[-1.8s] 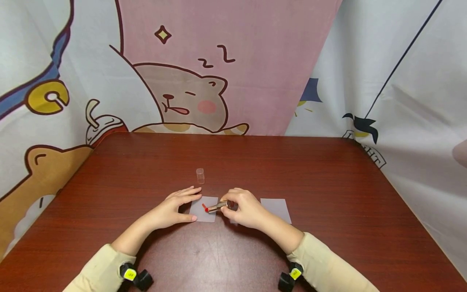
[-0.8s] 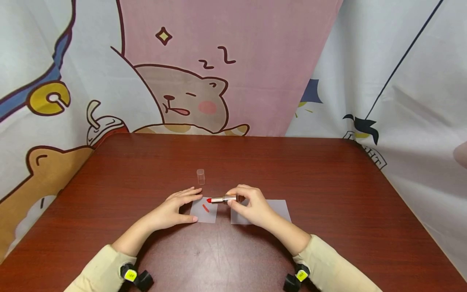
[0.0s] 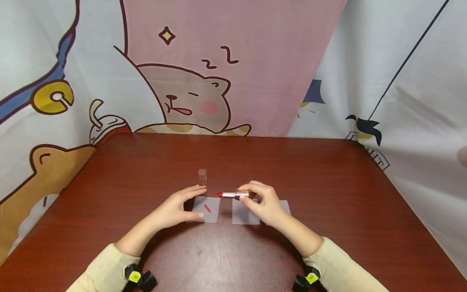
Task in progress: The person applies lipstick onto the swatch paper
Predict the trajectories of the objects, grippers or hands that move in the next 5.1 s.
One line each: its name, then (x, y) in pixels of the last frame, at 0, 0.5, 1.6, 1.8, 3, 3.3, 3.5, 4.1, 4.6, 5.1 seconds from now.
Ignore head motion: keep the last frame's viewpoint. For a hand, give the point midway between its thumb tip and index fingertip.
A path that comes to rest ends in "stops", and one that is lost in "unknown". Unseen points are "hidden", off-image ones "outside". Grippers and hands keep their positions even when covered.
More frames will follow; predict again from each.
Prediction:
red lipstick in gold tube: (233, 195) (244, 192) (266, 198) (266, 198) (256, 200) (255, 202) (254, 203) stops
left hand: (209, 204) (218, 203) (247, 206) (249, 207) (246, 211) unknown
right hand: (244, 197) (255, 195) (276, 199) (276, 200) (266, 202) (265, 203) (264, 204) stops

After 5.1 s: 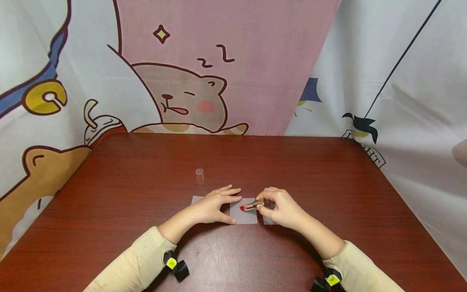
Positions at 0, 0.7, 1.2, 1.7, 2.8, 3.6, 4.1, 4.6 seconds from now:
red lipstick in gold tube: (253, 205) (258, 209) (258, 209) (260, 206) (272, 200) (289, 200) (290, 201) (286, 204)
right hand: (262, 207) (269, 210) (269, 210) (270, 207) (284, 201) (299, 202) (301, 204) (296, 205)

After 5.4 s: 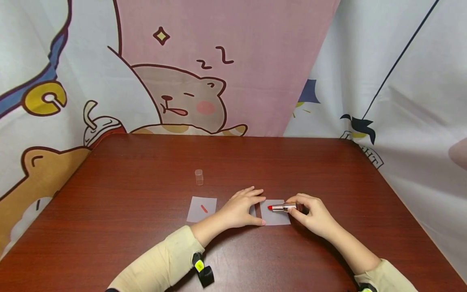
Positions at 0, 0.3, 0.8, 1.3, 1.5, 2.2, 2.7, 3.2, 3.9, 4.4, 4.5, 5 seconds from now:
red lipstick in gold tube: (282, 208) (282, 208) (281, 206) (283, 206) (286, 208) (291, 211) (291, 212) (292, 208) (295, 198) (293, 191) (292, 189) (289, 182)
right hand: (292, 208) (292, 209) (291, 207) (294, 208) (296, 208) (302, 212) (302, 212) (303, 208) (306, 200) (304, 195) (304, 194) (299, 187)

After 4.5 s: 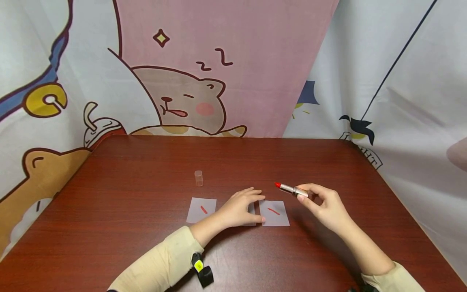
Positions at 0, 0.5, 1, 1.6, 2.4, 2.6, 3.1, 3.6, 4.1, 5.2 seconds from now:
red lipstick in gold tube: (291, 190) (288, 183) (279, 176) (271, 170) (258, 168) (254, 169) (252, 174) stops
left hand: (270, 209) (269, 198) (263, 181) (257, 169) (254, 164) (255, 165) (259, 172) stops
right hand: (303, 195) (298, 187) (289, 181) (282, 175) (267, 175) (264, 177) (261, 181) (260, 182) (260, 183) (260, 187)

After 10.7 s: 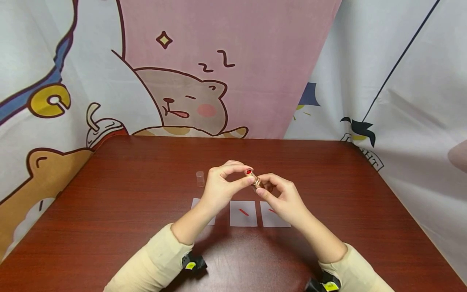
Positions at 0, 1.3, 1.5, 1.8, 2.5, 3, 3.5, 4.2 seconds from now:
left hand: (258, 175) (255, 171) (249, 164) (239, 156) (220, 150) (213, 157) (210, 164) (208, 174)

